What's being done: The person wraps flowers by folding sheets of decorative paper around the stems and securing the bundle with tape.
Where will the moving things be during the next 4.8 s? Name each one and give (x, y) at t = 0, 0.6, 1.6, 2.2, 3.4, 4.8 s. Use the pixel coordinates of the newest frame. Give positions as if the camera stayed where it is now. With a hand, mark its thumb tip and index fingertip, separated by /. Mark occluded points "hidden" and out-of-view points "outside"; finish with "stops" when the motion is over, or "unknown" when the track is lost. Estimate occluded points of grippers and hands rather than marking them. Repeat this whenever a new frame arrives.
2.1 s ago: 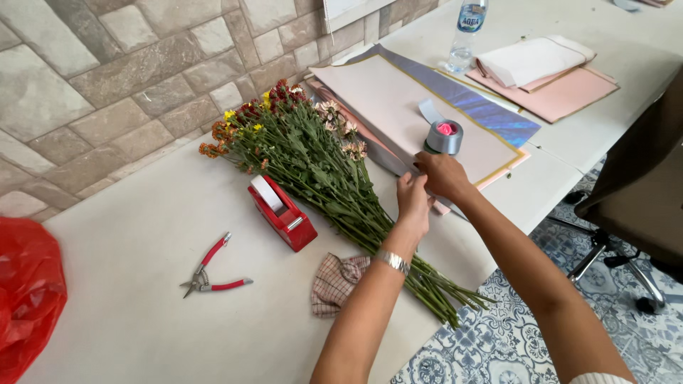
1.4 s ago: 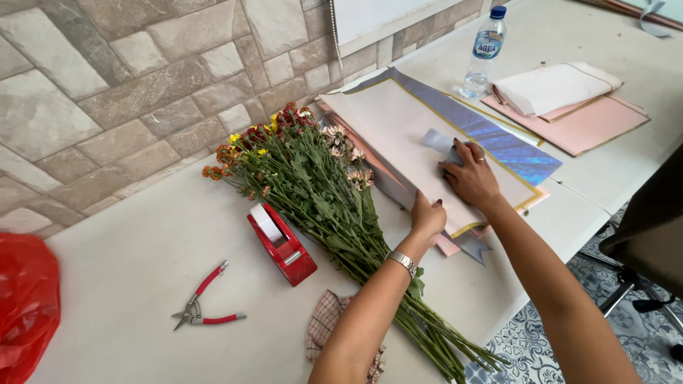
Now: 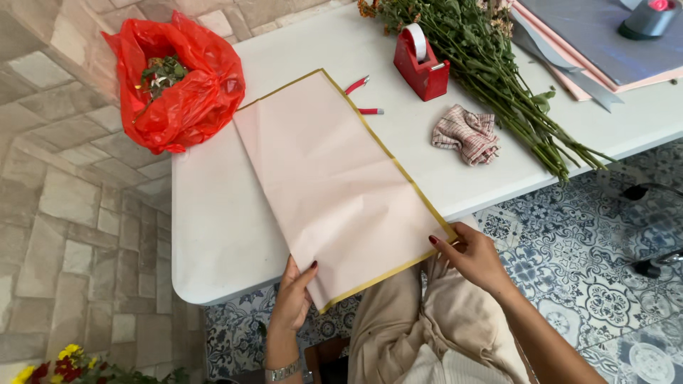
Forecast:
pale pink wrapping paper with gold border: (336, 187) (328, 177) (321, 148) (304, 159) (338, 167) (312, 179)
left hand: (316, 266)/(302, 243) (287, 249)/(284, 234) (377, 238)/(372, 209) (321, 251)/(328, 233) (317, 286)/(334, 278) (177, 308)/(162, 314)
right hand: (434, 240)/(437, 240) (412, 245)/(419, 248) (385, 222)/(401, 220) (390, 130)/(385, 116) (438, 155)/(437, 135) (449, 153)/(439, 148)

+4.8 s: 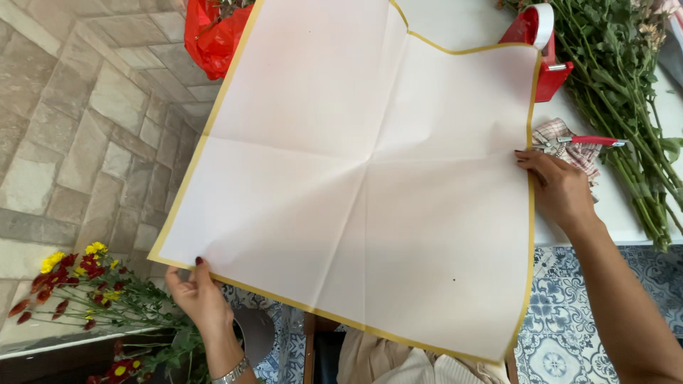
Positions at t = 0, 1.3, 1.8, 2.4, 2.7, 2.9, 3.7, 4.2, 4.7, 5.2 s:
pale pink wrapping paper with gold border: (368, 165) (372, 203) (372, 236) (374, 197) (373, 194) (373, 194) (374, 195) (379, 207) (374, 201) (371, 184)
left hand: (200, 261)/(185, 261) (195, 303)/(205, 288) (157, 308)/(161, 297) (191, 224)/(182, 230) (194, 223)/(190, 229) (179, 237)/(165, 229) (179, 250)/(172, 258) (177, 242)/(174, 250) (174, 243)/(176, 251) (174, 225)/(173, 233)
right hand: (530, 172)/(521, 163) (526, 232)/(497, 220) (535, 266)/(503, 259) (482, 178)/(475, 193) (472, 176)/(501, 190) (472, 175)/(499, 189) (522, 222)/(520, 228) (530, 221)/(543, 228) (526, 226)/(534, 233) (514, 206)/(526, 215)

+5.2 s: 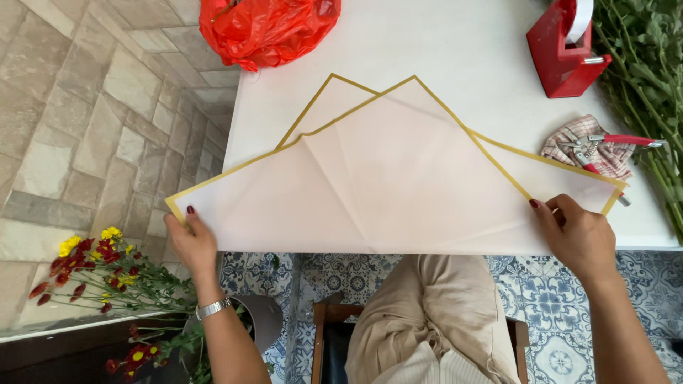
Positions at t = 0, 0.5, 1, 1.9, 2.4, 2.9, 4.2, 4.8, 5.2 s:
left hand: (189, 215)/(188, 222) (189, 226)/(189, 220) (213, 204)/(197, 208) (216, 210)/(197, 216) (219, 226)/(207, 216) (219, 219)/(213, 216) (220, 219)/(218, 224) (273, 199)/(255, 180) (402, 225)/(383, 182)

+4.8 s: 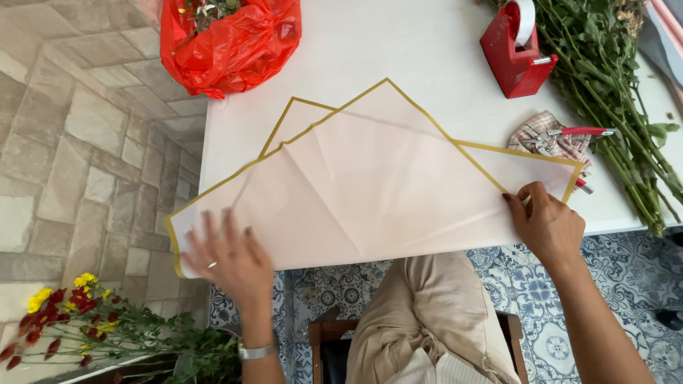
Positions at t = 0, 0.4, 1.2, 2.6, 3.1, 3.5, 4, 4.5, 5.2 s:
pale pink wrapping paper with gold border: (368, 183) (367, 181) (369, 183) (381, 182) (405, 176) (410, 173) (419, 172) (419, 170) (413, 168)
left hand: (247, 227)/(226, 210) (380, 236)/(356, 196) (381, 237)/(358, 199) (314, 248)/(323, 229) (262, 243)/(273, 223) (247, 242)/(258, 223) (244, 240)/(255, 219) (218, 228)/(224, 243) (392, 241)/(379, 204)
right hand: (510, 196)/(527, 201) (510, 197)/(527, 200) (404, 254)/(393, 245) (445, 248)/(428, 236) (531, 233)/(500, 223) (554, 222)/(527, 211) (588, 219)/(560, 209) (600, 217)/(578, 204) (607, 217)/(588, 201)

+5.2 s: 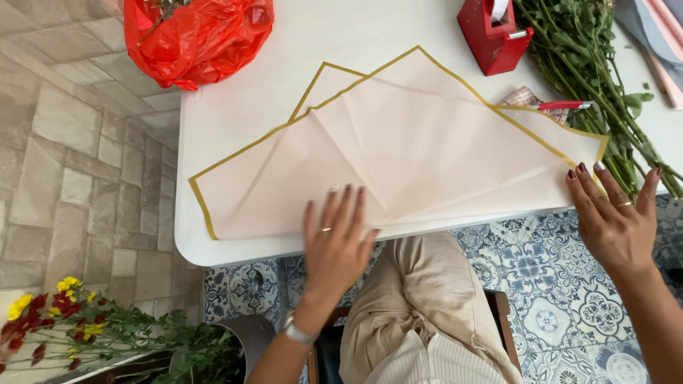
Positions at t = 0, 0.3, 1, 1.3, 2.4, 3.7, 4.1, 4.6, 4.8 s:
pale pink wrapping paper with gold border: (395, 151) (402, 145) (405, 142) (400, 144) (396, 144) (400, 150) (419, 143) stops
left hand: (374, 225)/(358, 188) (413, 218)/(401, 173) (409, 219)/(406, 176) (404, 219)/(402, 176) (403, 221)/(395, 176) (410, 215)/(397, 180) (422, 213)/(407, 176) (449, 208)/(437, 171) (448, 207)/(415, 164)
right hand: (585, 189)/(567, 174) (596, 191)/(578, 175) (664, 187)/(658, 163) (634, 218)/(622, 213) (590, 181)/(581, 161) (570, 182)/(571, 170) (606, 176)/(610, 164) (563, 168)/(564, 152) (564, 173)/(567, 160)

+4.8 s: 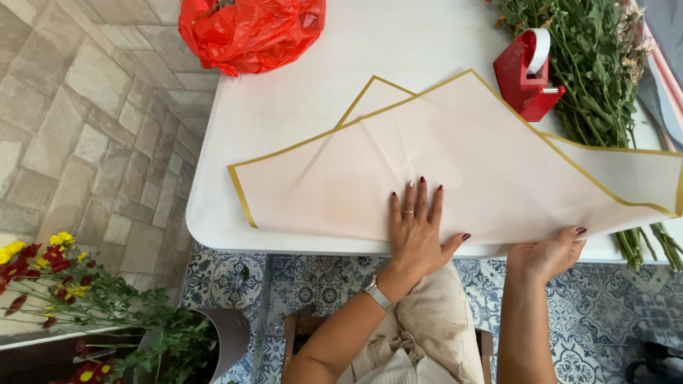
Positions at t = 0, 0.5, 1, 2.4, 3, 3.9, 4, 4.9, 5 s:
pale pink wrapping paper with gold border: (450, 165) (443, 167) (453, 159) (407, 150) (411, 153) (405, 155) (404, 155) (397, 149) (397, 149)
left hand: (465, 234)/(441, 187) (450, 225)/(452, 192) (448, 224)/(444, 187) (392, 181)/(363, 166) (370, 208)/(358, 182) (340, 207)/(318, 181) (336, 205)/(318, 182) (329, 209)/(319, 183) (329, 209)/(319, 183)
right hand: (580, 224)/(583, 212) (568, 218)/(579, 211) (595, 207)/(613, 193) (362, 197)/(349, 170) (362, 193)/(345, 168) (341, 197)/(326, 173) (340, 198)/(327, 173) (328, 186)/(317, 165) (327, 185)/(316, 164)

